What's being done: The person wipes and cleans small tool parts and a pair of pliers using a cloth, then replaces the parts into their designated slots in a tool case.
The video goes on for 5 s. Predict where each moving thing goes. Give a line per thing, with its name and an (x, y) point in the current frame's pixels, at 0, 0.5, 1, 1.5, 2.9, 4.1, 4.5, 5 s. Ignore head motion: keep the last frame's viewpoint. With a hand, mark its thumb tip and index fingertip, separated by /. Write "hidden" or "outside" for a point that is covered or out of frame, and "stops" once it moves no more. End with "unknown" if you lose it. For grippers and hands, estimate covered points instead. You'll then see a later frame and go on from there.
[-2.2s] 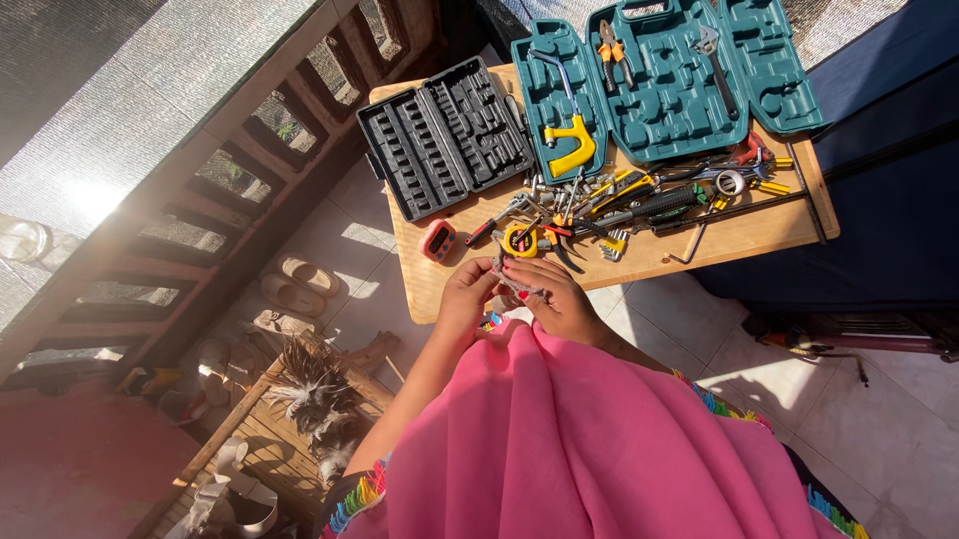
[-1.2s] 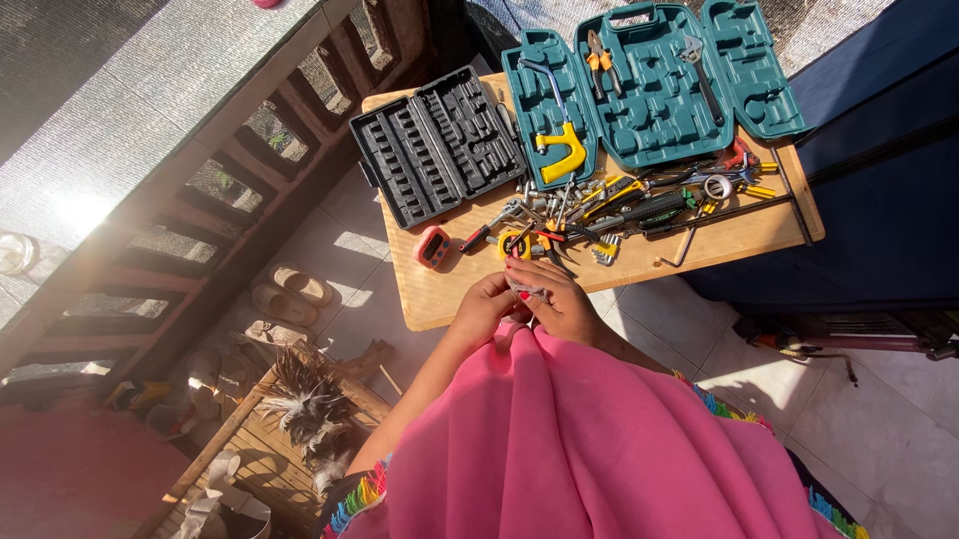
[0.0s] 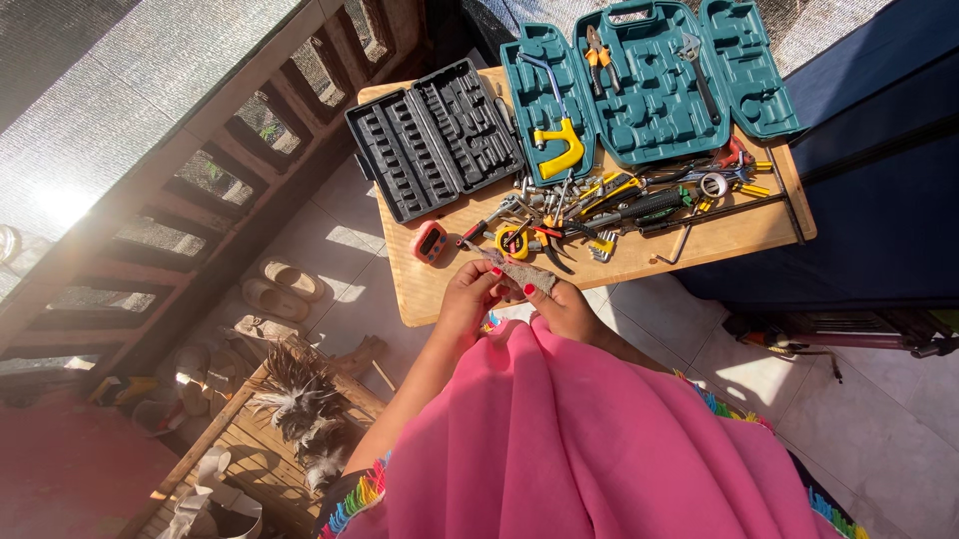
small grey-pink cloth: (523, 273) (508, 273) (507, 268) (498, 273) (495, 272) (511, 272) (514, 275) (522, 273)

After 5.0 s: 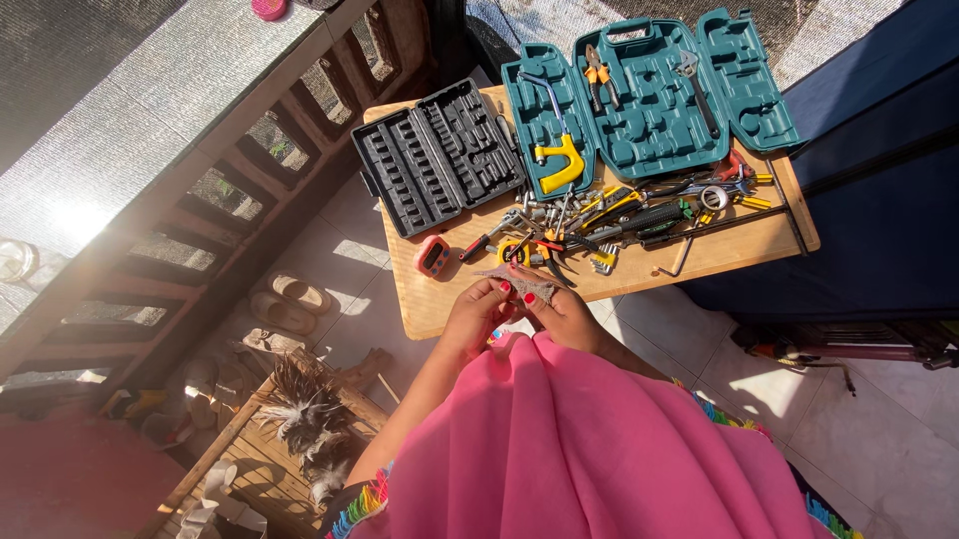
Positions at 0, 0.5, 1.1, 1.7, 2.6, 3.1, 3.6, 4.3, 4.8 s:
small grey-pink cloth: (523, 281) (516, 283) (512, 287) (508, 285) (511, 285) (512, 283) (520, 285) (520, 279) (553, 277)
left hand: (503, 288)/(507, 293) (500, 288)/(504, 289) (496, 291)/(500, 293) (496, 290)/(497, 283) (497, 292)/(502, 289) (498, 292)/(504, 289) (505, 296)/(510, 291) (503, 283)/(508, 277) (546, 289)/(547, 292)
right hand: (527, 298)/(509, 272) (524, 296)/(507, 269) (518, 301)/(500, 278) (518, 304)/(501, 279) (522, 303)/(505, 278) (522, 306)/(506, 278) (523, 302)/(510, 273) (531, 303)/(517, 273) (558, 291)/(545, 259)

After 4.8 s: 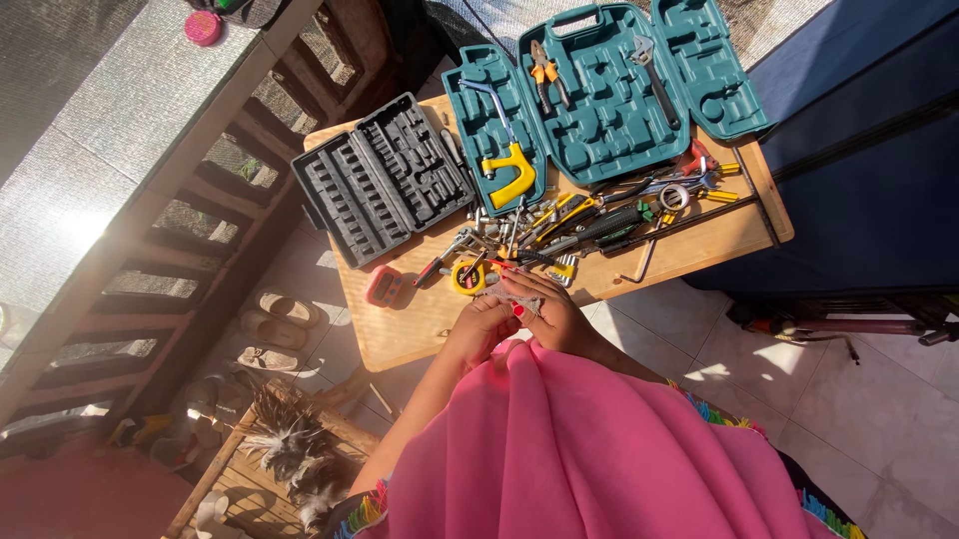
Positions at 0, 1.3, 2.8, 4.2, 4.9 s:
small grey-pink cloth: (512, 296) (575, 203) (583, 218) (589, 230) (603, 243)
left hand: (513, 303)/(514, 307) (552, 214)/(548, 212) (559, 232)/(560, 229) (570, 239)/(573, 242) (568, 248)/(572, 242)
right hand: (519, 310)/(503, 279) (588, 216)/(561, 193) (596, 233)/(572, 207) (592, 242)/(566, 219) (604, 255)/(578, 231)

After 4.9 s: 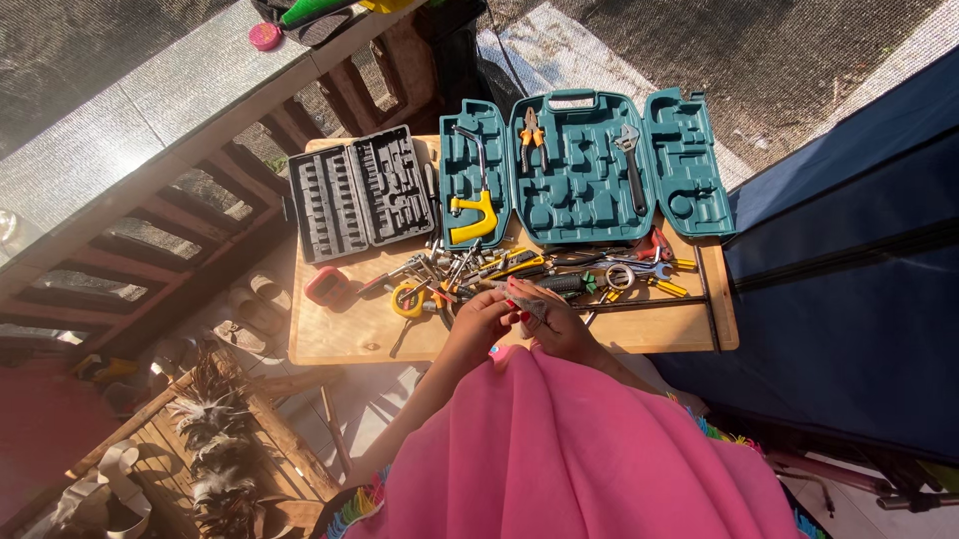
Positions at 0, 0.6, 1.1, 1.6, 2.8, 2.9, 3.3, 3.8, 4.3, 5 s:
small grey-pink cloth: (529, 305) (501, 324) (422, 377) (407, 397) (411, 419) (414, 414) (387, 422) (391, 414) (415, 392) (458, 359)
left hand: (507, 302)/(513, 298) (479, 316)/(484, 314) (416, 367)/(418, 370) (402, 380)/(405, 382) (413, 420)/(413, 416) (403, 412)/(407, 404) (400, 410)/(402, 410) (403, 394)/(403, 388) (423, 397)/(426, 391) (456, 361)/(460, 352)
right hand: (525, 317)/(510, 288) (493, 332)/(481, 299) (417, 386)/(404, 357) (406, 410)/(395, 375) (401, 431)/(399, 397) (409, 423)/(403, 402) (391, 435)/(385, 401) (393, 434)/(388, 399) (420, 409)/(409, 380) (460, 377)/(456, 347)

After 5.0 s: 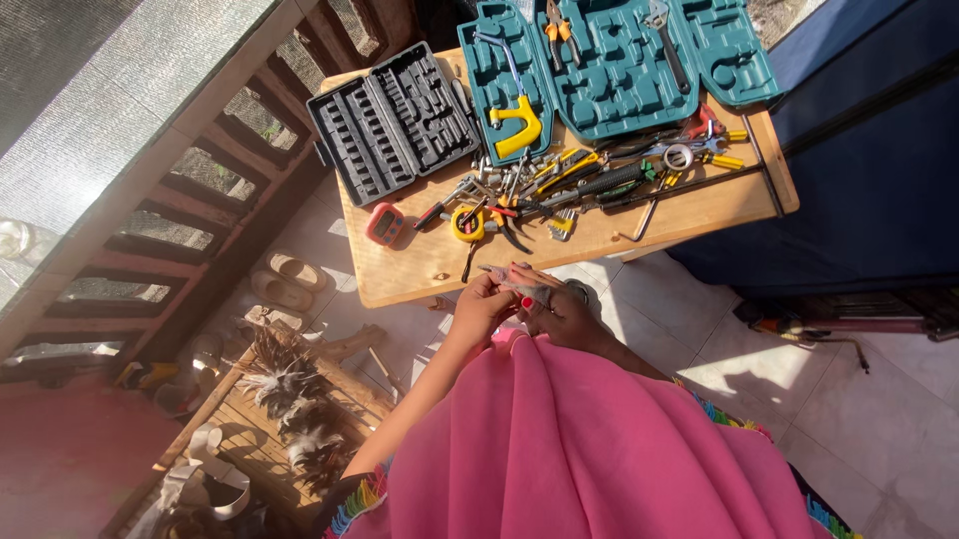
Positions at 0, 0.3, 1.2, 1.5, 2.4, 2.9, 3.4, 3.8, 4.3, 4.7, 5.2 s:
small grey-pink cloth: (521, 286) (575, 237) (626, 175) (597, 166) (519, 192) (511, 153) (441, 129) (440, 137) (437, 143) (434, 147) (424, 195)
small metal socket: hidden hidden hidden hidden (467, 190) (390, 252) (329, 265) (314, 257) (312, 247) (307, 245) (310, 230)
black socket set case: (396, 123) (396, 123) (396, 123) (396, 123) (396, 123) (396, 123) (369, 151) (370, 146) (366, 156) (370, 134) (361, 139)
left hand: (512, 291)/(513, 282) (570, 250)/(574, 251) (594, 180)/(601, 183) (577, 180)/(575, 171) (465, 197)/(468, 186) (393, 255)/(388, 249) (329, 270)/(329, 263) (315, 262)/(317, 253) (311, 250)/(313, 244) (306, 250)/(309, 242) (310, 233)/(314, 229)
right hand: (528, 303)/(516, 275) (577, 252)/(560, 231) (619, 177)/(596, 158) (596, 172)/(576, 153) (528, 174)/(506, 172) (467, 122)/(470, 124) (421, 110)/(433, 104) (420, 115)/(433, 109) (410, 114)/(414, 98) (414, 115)/(411, 119) (407, 157)/(413, 162)

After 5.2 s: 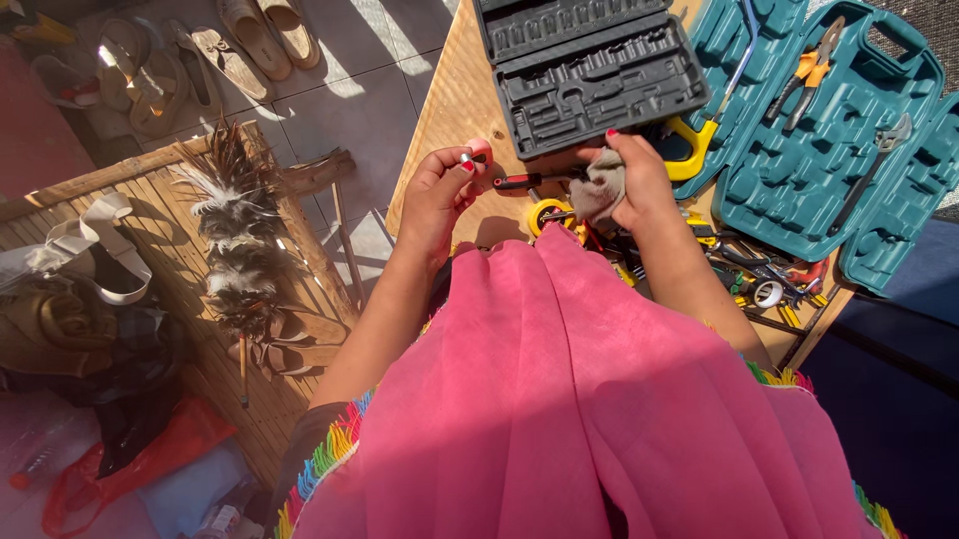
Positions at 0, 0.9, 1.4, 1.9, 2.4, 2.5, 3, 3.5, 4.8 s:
small grey-pink cloth: (599, 186) (633, 172) (655, 163) (649, 147) (668, 123) (671, 119) (665, 151) (633, 295) (724, 430)
small metal socket: (466, 159) (466, 163) (470, 166) (463, 164) (436, 175) (442, 166) (512, 184) hidden (679, 417)
black socket set case: (587, 63) (585, 51) (554, 42) (560, 79) stops
left hand: (467, 165)/(470, 157) (462, 167)/(468, 148) (465, 171)/(472, 151) (459, 169)/(465, 151) (433, 179)/(437, 161) (438, 172)/(442, 155) (506, 191)/(516, 162) (592, 303)/(609, 269) (673, 422)/(671, 408)
right hand: (619, 129)/(617, 137) (619, 138)/(637, 114) (570, 118)/(588, 109) (654, 82)/(661, 79) unknown

